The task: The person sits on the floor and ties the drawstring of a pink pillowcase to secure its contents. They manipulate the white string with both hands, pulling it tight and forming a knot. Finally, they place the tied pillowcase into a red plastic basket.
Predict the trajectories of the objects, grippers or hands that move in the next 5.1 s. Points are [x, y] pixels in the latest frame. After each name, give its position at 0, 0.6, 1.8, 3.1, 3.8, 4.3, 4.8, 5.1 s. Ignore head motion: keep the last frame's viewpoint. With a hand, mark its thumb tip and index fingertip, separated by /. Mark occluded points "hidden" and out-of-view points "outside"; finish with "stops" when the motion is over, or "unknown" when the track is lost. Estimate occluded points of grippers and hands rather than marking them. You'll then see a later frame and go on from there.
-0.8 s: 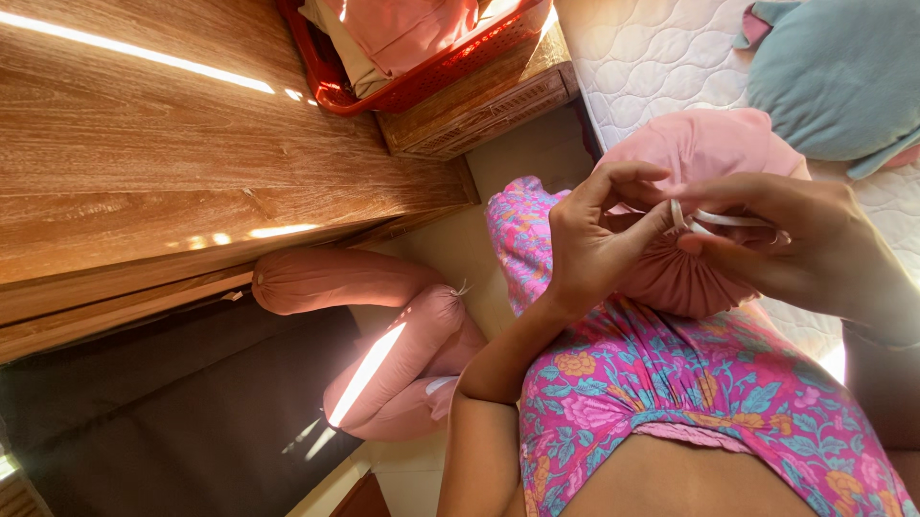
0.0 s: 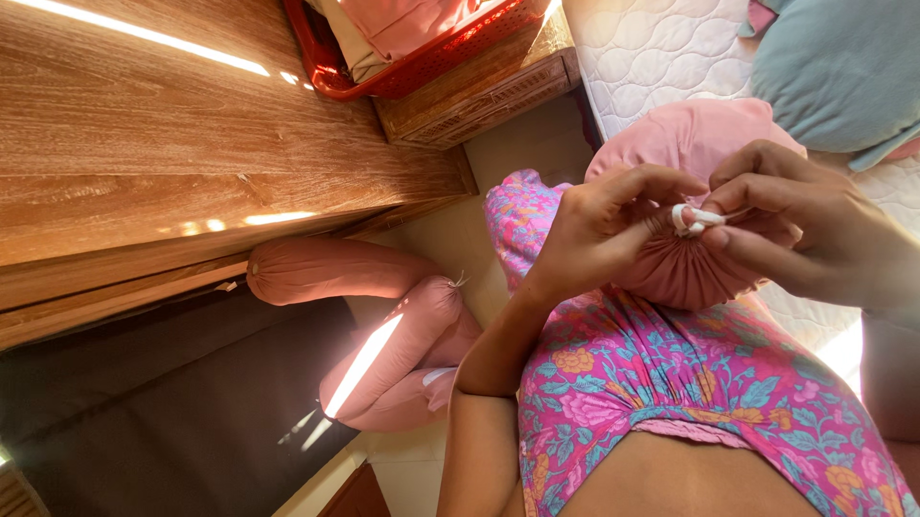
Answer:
pink bolster pillow with drawstring cover: [690, 201] [690, 198] [683, 198] [713, 169] [701, 179] [686, 167] [582, 201] [510, 271]
left hand: [672, 212]/[686, 192] [637, 171]/[655, 159] [662, 256]/[661, 239] [666, 209]/[669, 201] [652, 211]/[656, 201] [628, 204]/[627, 195] [510, 230]/[502, 222] [417, 318]/[418, 307]
right hand: [716, 235]/[707, 211] [771, 258]/[778, 247] [703, 245]/[692, 229] [725, 189]/[718, 171] [722, 189]/[730, 151] [666, 220]/[671, 185] [637, 137]/[623, 135] [527, 212]/[519, 211]

